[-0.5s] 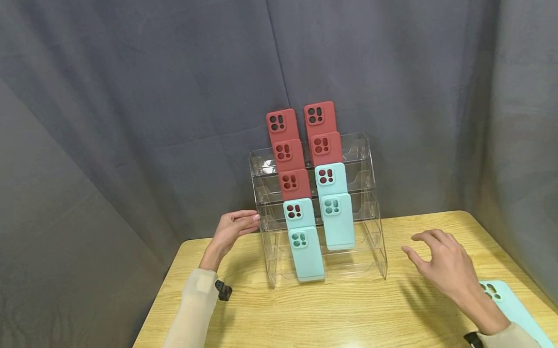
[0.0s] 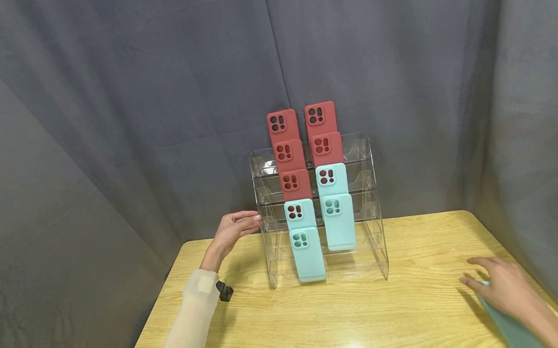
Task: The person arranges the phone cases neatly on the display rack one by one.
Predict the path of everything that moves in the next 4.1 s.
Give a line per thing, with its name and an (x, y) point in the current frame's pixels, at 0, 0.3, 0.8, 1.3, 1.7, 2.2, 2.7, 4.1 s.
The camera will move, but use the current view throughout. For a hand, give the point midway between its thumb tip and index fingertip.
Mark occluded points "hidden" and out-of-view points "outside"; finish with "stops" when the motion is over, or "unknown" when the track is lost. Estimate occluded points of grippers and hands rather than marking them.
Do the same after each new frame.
light blue phone case: (514, 316) (514, 316) (513, 318) (496, 310) (457, 291) (413, 271) (371, 254) (343, 250)
right hand: (453, 263) (462, 277) (464, 282) (448, 267) (419, 252) (389, 235) (355, 222) (324, 230)

